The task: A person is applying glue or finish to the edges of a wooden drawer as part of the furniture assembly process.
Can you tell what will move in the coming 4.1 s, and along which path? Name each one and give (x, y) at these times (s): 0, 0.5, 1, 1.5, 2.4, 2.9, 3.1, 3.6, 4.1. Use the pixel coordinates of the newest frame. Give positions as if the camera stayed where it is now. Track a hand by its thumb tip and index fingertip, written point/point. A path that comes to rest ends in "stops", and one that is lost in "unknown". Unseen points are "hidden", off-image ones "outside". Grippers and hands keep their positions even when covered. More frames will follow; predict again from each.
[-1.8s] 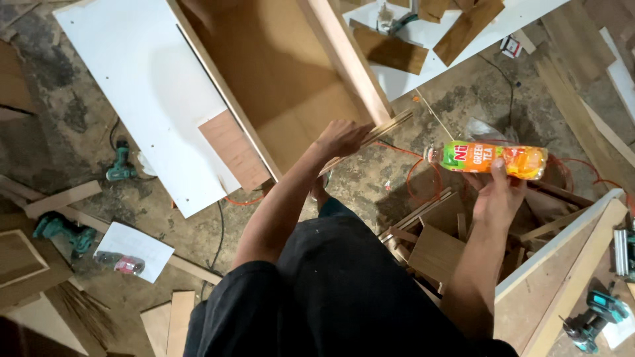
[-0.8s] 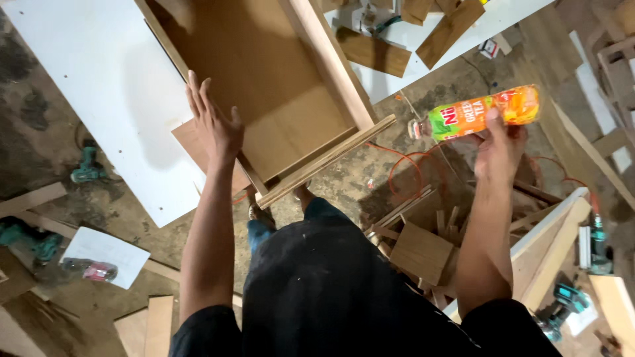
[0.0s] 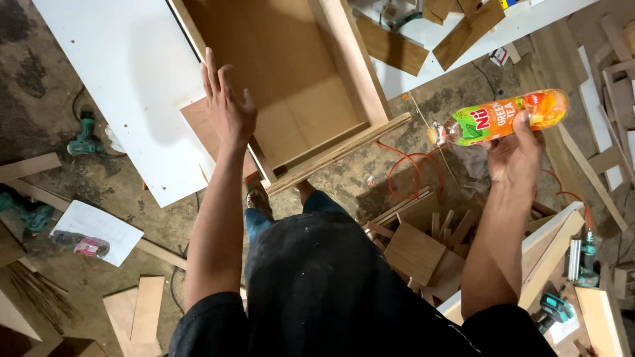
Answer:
orange-labelled green tea bottle of glue: (501, 118) (466, 112) (457, 102) (456, 105) (478, 97) (460, 107) (506, 108) (420, 126) (403, 132)
left hand: (242, 95)/(235, 72) (242, 95)/(240, 76) (241, 93)/(242, 85) (241, 92)/(245, 89) (247, 92)/(246, 87) (247, 92)/(248, 88) stops
right hand: (523, 114)/(518, 105) (466, 113)/(480, 104) (445, 105)/(461, 97) (448, 108)/(459, 103) (461, 105)/(479, 96) (445, 117)/(466, 107) (488, 115)/(510, 106) (408, 134)/(419, 127) (399, 139)/(411, 124)

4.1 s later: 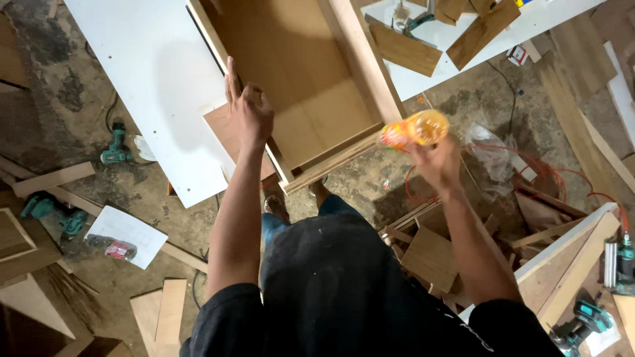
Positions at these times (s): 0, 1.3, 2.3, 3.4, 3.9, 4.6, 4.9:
orange-labelled green tea bottle of glue: (415, 131) (368, 158) (362, 161) (320, 184) (296, 195) (302, 179) (319, 182)
left hand: (256, 98)/(263, 98) (254, 100)/(259, 103) (258, 99)/(262, 103) (275, 122)/(247, 91) stops
right hand: (411, 137)/(423, 122) (366, 162)/(394, 138) (349, 168)/(362, 162) (307, 192)/(319, 182) (288, 201)/(295, 185) (294, 193)/(302, 176) (311, 192)/(320, 176)

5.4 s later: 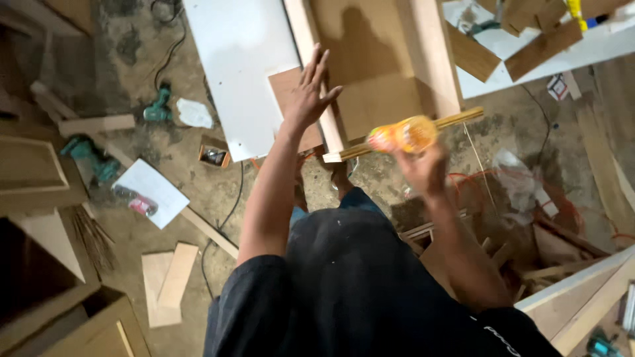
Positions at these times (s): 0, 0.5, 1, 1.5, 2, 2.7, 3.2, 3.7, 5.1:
orange-labelled green tea bottle of glue: (403, 136) (429, 128) (515, 105) (528, 103) (519, 108) (539, 202) (517, 206) (563, 150) (520, 144)
wooden drawer with black slide rails: (367, 50) (367, 50) (367, 50) (367, 50) (367, 50) (388, 41) (396, 18) (375, 13) (323, 38)
left hand: (344, 89)/(329, 52) (343, 87)/(333, 49) (348, 87)/(334, 49) (345, 90)/(334, 54) (350, 90)/(335, 67) (486, 82)/(454, 74) (463, 55)/(456, 59) (411, 48)/(403, 45) (327, 78)/(310, 43)
right hand: (395, 146)/(407, 136) (415, 135)/(437, 129) (497, 109)/(521, 102) (513, 106)/(538, 99) (504, 114)/(524, 105) (556, 203)/(537, 195) (536, 208)/(516, 204) (589, 150)/(560, 146) (493, 160)/(520, 153)

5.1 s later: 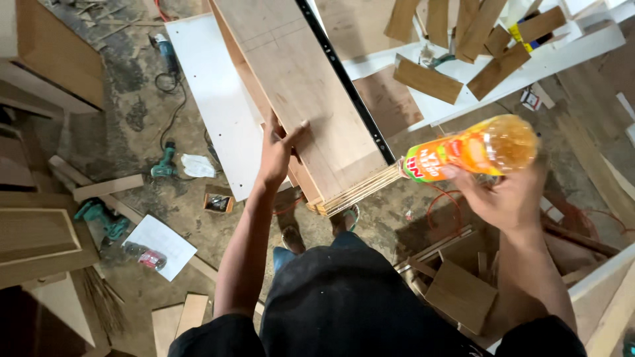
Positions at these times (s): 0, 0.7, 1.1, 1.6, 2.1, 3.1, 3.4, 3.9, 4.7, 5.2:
orange-labelled green tea bottle of glue: (468, 153) (492, 127) (487, 138) (421, 179) (433, 163) (357, 196) (379, 193) (385, 194) (432, 173) (450, 151)
wooden drawer with black slide rails: (303, 91) (303, 89) (302, 91) (296, 100) (294, 102) (294, 102) (293, 103) (297, 100) (293, 95) (297, 85)
right hand: (451, 168)/(471, 160) (471, 143)/(488, 138) (464, 153)/(482, 151) (409, 199)/(427, 176) (412, 185)/(430, 173) (352, 220)/(362, 190) (372, 218)/(385, 193) (381, 208)/(392, 183) (414, 190)/(432, 171) (438, 159)/(450, 147)

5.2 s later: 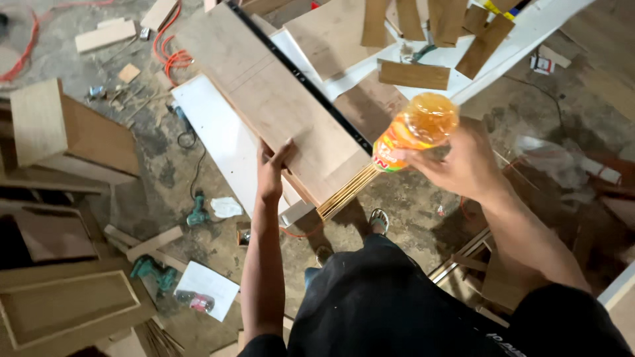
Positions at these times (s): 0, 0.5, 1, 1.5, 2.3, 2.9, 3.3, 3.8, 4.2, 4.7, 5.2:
orange-labelled green tea bottle of glue: (415, 132) (439, 105) (387, 146) (375, 150) (543, 171) (513, 236) (534, 229) (525, 207) (510, 185) (498, 147) (447, 104)
wooden drawer with black slide rails: (276, 111) (276, 112) (267, 112) (267, 113) (296, 108) (351, 32) (361, 45) (342, 72) (315, 108) (312, 115) (311, 116)
left hand: (292, 140)/(279, 124) (290, 139)/(279, 121) (289, 142)/(278, 128) (292, 140)/(276, 125) (308, 151)/(300, 126) (352, 52)/(338, 40) (361, 68)/(361, 62) (328, 113)/(328, 115) (279, 147)/(291, 155) (282, 148)/(274, 150) (283, 154)/(278, 162)
right hand: (405, 142)/(415, 129) (420, 128)/(431, 106) (375, 172)/(384, 146) (361, 181)/(366, 160) (553, 164)/(548, 162) (538, 228)/(520, 235) (537, 224)/(528, 233) (545, 211)/(527, 200) (522, 179)/(527, 183) (498, 145)/(515, 138) (438, 116)/(451, 98)

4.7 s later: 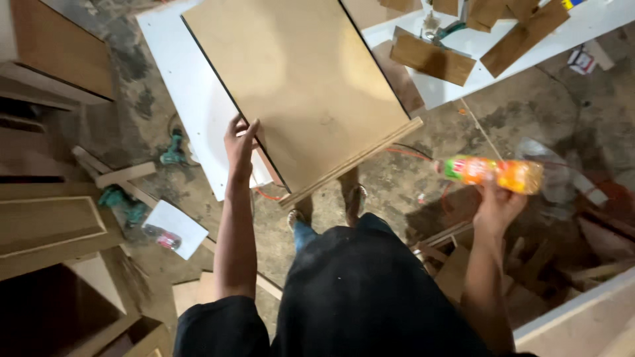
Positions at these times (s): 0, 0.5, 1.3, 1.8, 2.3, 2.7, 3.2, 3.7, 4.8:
orange-labelled green tea bottle of glue: (491, 174) (450, 113) (463, 97) (447, 101) (446, 108) (438, 115) (384, 147) (374, 156) (307, 196)
wooden drawer with black slide rails: (296, 84) (297, 82) (294, 80) (295, 80) (295, 83) (292, 85) (292, 86) (293, 90) (277, 101)
left hand: (252, 120)/(246, 116) (256, 122)/(250, 129) (255, 121)/(250, 128) (255, 122)/(250, 129) (255, 121)/(250, 128) (255, 122)/(251, 129) (254, 122)/(250, 128) (253, 122)/(248, 130) (248, 129)/(244, 138)
right hand: (492, 173)/(513, 168) (436, 125)/(456, 108) (446, 112)/(468, 93) (440, 110)/(457, 91) (434, 121)/(453, 103) (420, 128)/(436, 114) (382, 148)/(398, 138) (366, 168)/(385, 154) (300, 204)/(310, 189)

